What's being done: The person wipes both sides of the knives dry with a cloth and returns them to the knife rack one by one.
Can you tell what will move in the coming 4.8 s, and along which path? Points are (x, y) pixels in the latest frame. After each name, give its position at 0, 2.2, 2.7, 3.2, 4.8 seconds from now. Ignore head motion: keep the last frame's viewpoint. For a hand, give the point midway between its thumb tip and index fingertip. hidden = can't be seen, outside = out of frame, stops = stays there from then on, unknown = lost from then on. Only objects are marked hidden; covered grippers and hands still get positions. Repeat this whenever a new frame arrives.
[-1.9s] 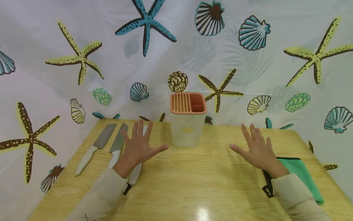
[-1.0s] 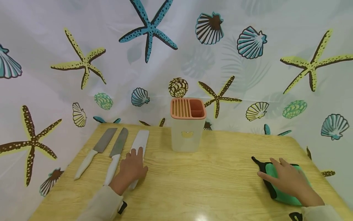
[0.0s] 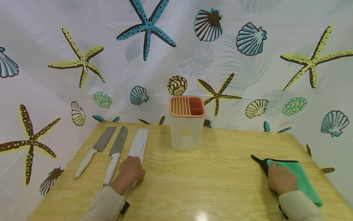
white cleaver: (137, 152) (153, 132) (167, 140) (180, 149) (195, 137)
green cloth with black trim: (291, 179) hidden hidden hidden (199, 160)
left hand: (143, 170) (157, 156) (167, 164) (175, 170) (184, 172)

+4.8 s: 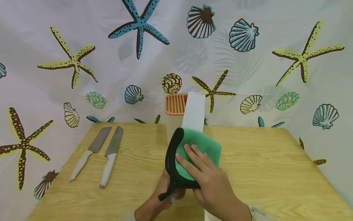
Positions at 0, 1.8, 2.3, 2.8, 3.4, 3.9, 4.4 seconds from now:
white cleaver: (188, 135) hidden (191, 142) (195, 153) (190, 145) (192, 143) (193, 141)
green cloth with black trim: (192, 158) (189, 169) (197, 146) (213, 113) (199, 142) (188, 173) (199, 141)
right hand: (191, 163) (185, 174) (193, 151) (208, 122) (193, 149) (187, 178) (197, 148)

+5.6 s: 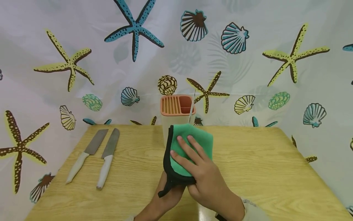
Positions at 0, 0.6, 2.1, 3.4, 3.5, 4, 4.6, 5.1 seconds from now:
white cleaver: (186, 136) (190, 150) (187, 127) (194, 143) (191, 145) (184, 130) (188, 127) (191, 136)
green cloth with black trim: (188, 153) (204, 124) (189, 160) (214, 112) (210, 119) (185, 158) (190, 154) (195, 125)
left hand: (188, 169) (192, 173) (184, 162) (192, 168) (191, 167) (181, 166) (190, 176) (190, 164)
right hand: (185, 162) (200, 130) (184, 165) (208, 118) (202, 125) (183, 166) (191, 157) (196, 129)

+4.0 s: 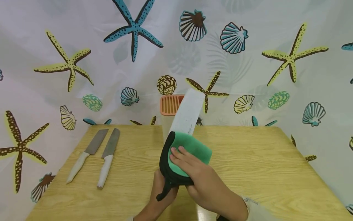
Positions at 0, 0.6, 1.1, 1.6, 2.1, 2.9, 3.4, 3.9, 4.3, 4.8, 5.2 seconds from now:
white cleaver: (183, 130) (187, 127) (190, 136) (194, 139) (186, 130) (183, 130) (184, 136) (188, 138) (175, 134) (168, 135) (170, 133)
green cloth with black trim: (184, 158) (189, 154) (194, 126) (209, 107) (191, 151) (193, 149) (193, 174) (201, 189) (227, 195) (244, 148) (242, 164)
left hand: (180, 166) (188, 176) (189, 164) (192, 170) (188, 173) (190, 161) (189, 171) (193, 171) (185, 159) (181, 158) (176, 156)
right hand: (182, 165) (190, 157) (195, 129) (210, 112) (191, 158) (197, 153) (193, 176) (200, 187) (222, 177) (240, 144) (228, 163)

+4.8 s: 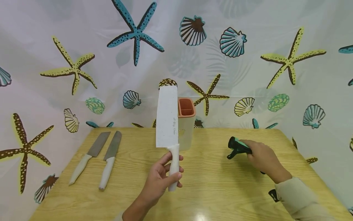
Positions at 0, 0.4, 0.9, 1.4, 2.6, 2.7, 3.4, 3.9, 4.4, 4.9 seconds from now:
white cleaver: (169, 136) (170, 134) (170, 130) (166, 128) (158, 111) (160, 106) (161, 87) (163, 84) (164, 88) (164, 92)
green cloth with black trim: (244, 149) (242, 166) (238, 170) stops
left hand: (181, 159) (177, 157) (176, 151) (170, 147) (158, 108) (159, 105) (164, 76) (165, 65) (167, 69) (167, 74)
right hand: (240, 146) (228, 165) (213, 144) (193, 117) stops

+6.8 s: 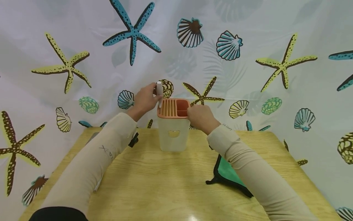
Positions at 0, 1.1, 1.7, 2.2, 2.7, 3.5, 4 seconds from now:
green cloth with black trim: (232, 172) (232, 172) (232, 172) (233, 168) (234, 167) (234, 161) hidden
steel knife with white handle: (105, 158) (105, 158) (105, 158) (102, 156) (101, 155) (103, 156) (116, 158)
left hand: (163, 94) (137, 127) (106, 162) (104, 170) (102, 166) (114, 167) (127, 172)
right hand: (190, 118) (209, 144) (221, 172) (223, 166) (224, 165) (232, 154) unknown

